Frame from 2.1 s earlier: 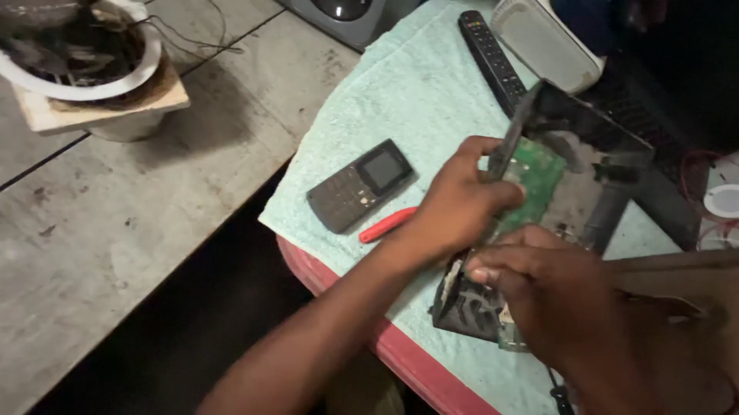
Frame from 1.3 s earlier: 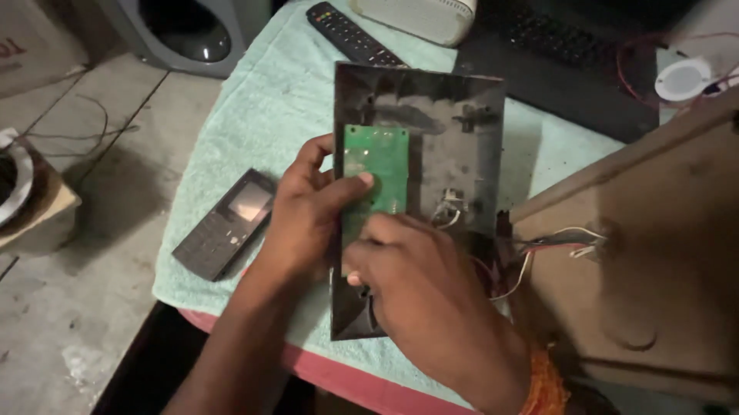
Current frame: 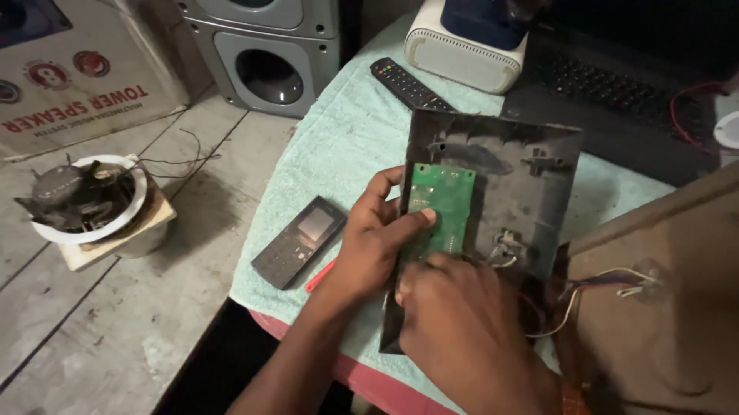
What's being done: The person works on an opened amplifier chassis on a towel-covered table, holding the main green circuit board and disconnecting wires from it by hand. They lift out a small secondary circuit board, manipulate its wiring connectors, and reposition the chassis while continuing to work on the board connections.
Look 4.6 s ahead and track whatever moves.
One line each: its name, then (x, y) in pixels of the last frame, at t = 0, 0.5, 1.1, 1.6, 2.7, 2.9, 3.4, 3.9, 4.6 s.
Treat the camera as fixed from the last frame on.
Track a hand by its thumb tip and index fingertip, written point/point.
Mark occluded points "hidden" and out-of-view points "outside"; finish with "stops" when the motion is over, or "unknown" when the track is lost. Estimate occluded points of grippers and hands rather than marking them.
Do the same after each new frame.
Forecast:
right hand: (405, 293)/(400, 287) (405, 321)/(410, 311) (408, 321)/(414, 327) (404, 319)/(413, 304) (408, 320)/(412, 302) (398, 305)/(416, 307) (400, 316)/(410, 300) (396, 309)/(406, 302) (392, 311)/(403, 296)

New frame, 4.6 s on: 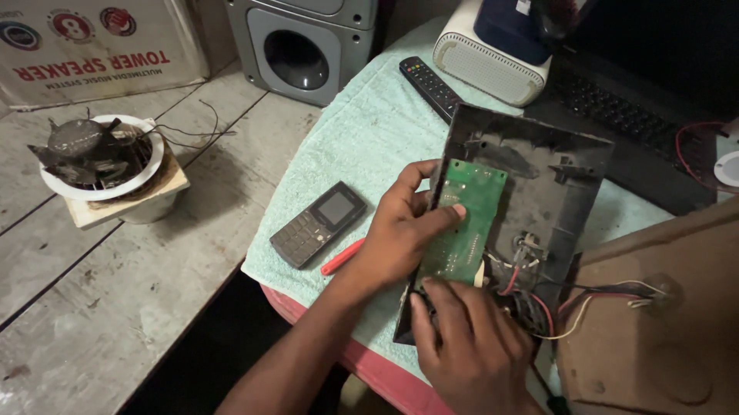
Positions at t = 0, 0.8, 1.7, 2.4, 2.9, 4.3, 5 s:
black plastic chassis panel with green circuit board: (502, 231) (503, 229) (508, 231) (511, 231) (512, 231) (560, 223) (536, 200)
left hand: (459, 212)/(453, 170) (461, 210)/(454, 170) (464, 215)/(458, 168) (457, 213)/(459, 164) (458, 210)/(459, 162) (627, 118)/(600, 100) (574, 85)/(572, 94)
right hand: (419, 294)/(433, 280) (423, 286)/(436, 288) (424, 290)/(434, 287) (421, 291)/(432, 282) (423, 286)/(436, 283) (433, 393)/(447, 368) (404, 355)/(450, 285)

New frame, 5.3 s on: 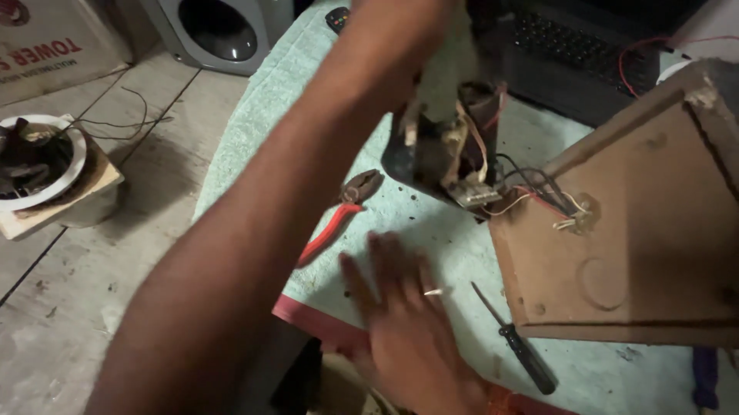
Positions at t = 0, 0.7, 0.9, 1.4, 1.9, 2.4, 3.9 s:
black plastic chassis panel with green circuit board: (450, 110) (421, 124) (428, 138) (435, 155) (439, 155) (439, 156) (445, 164)
left hand: (434, 17)/(444, 27) (396, 61)/(399, 47) (390, 96)/(389, 64) (387, 143)/(384, 94) (380, 157)/(380, 100) (377, 147)/(377, 101) (391, 152)/(385, 106)
right hand: (325, 335)/(359, 248) (372, 310)/(366, 285) (368, 322)/(356, 305) (371, 334)/(356, 309) (418, 157)/(443, 138) (436, 133)/(458, 125) (391, 115)/(408, 122)

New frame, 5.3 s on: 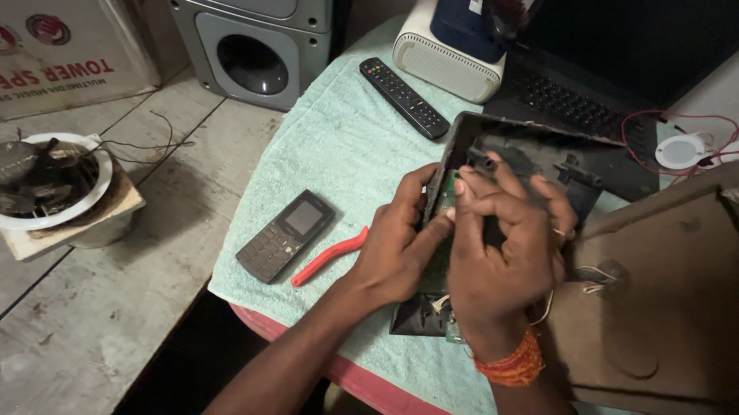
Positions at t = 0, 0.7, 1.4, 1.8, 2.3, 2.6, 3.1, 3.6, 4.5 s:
left hand: (447, 215)/(441, 163) (443, 217)/(439, 167) (442, 207)/(436, 166) (438, 200)/(431, 164) (434, 200)/(431, 166) (435, 203)/(432, 165) (434, 203)/(430, 164) (435, 202)/(432, 161) (435, 206)/(423, 160)
right hand: (463, 187)/(479, 199) (453, 181)/(469, 177) (446, 172)/(464, 172) (439, 168)/(456, 165) (434, 168)/(456, 165) (438, 170)/(454, 164) (439, 163)/(457, 163) (440, 167)/(457, 165) (447, 163)/(468, 168)

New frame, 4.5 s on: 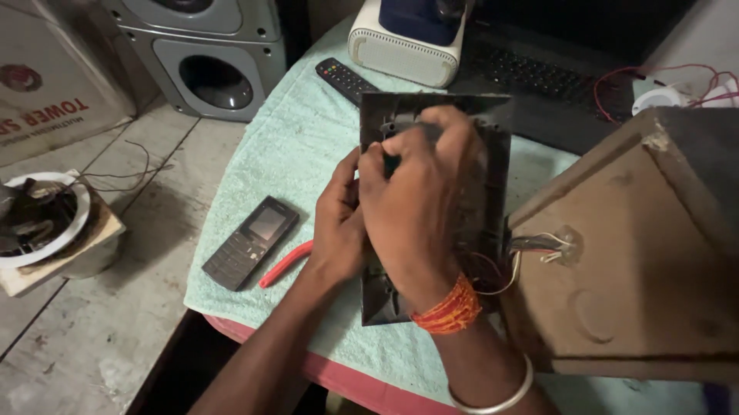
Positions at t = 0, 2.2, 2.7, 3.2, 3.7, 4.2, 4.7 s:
black-handled screwdriver: hidden hidden (472, 172) (458, 174) (444, 168) (426, 140) (379, 125)
left hand: (381, 192)/(366, 147) (400, 198)/(381, 159) (391, 195)/(373, 156) stops

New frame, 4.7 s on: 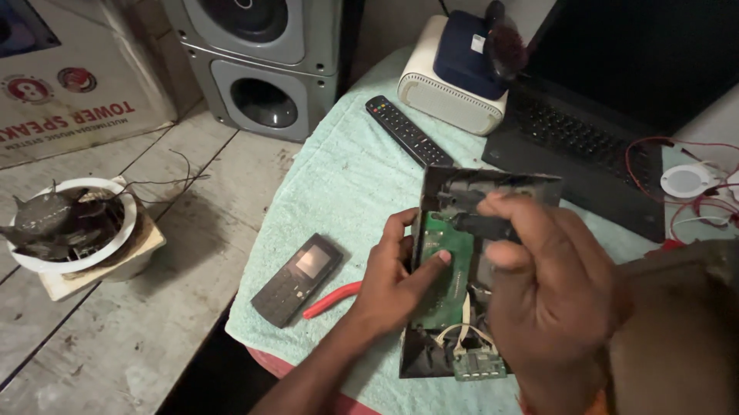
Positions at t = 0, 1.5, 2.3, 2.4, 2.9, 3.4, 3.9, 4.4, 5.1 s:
black-handled screwdriver: (479, 225) (502, 216) (495, 221) (497, 221) (485, 218) (488, 211) (501, 215) (478, 212) (476, 197)
right hand: (484, 231)/(499, 202) (522, 219)/(539, 166) (520, 225)/(516, 170) (524, 226)/(511, 181) (472, 214)/(496, 200) (513, 211)/(519, 166) (530, 253)/(523, 205) (484, 232)/(479, 212) (481, 187)/(490, 155)

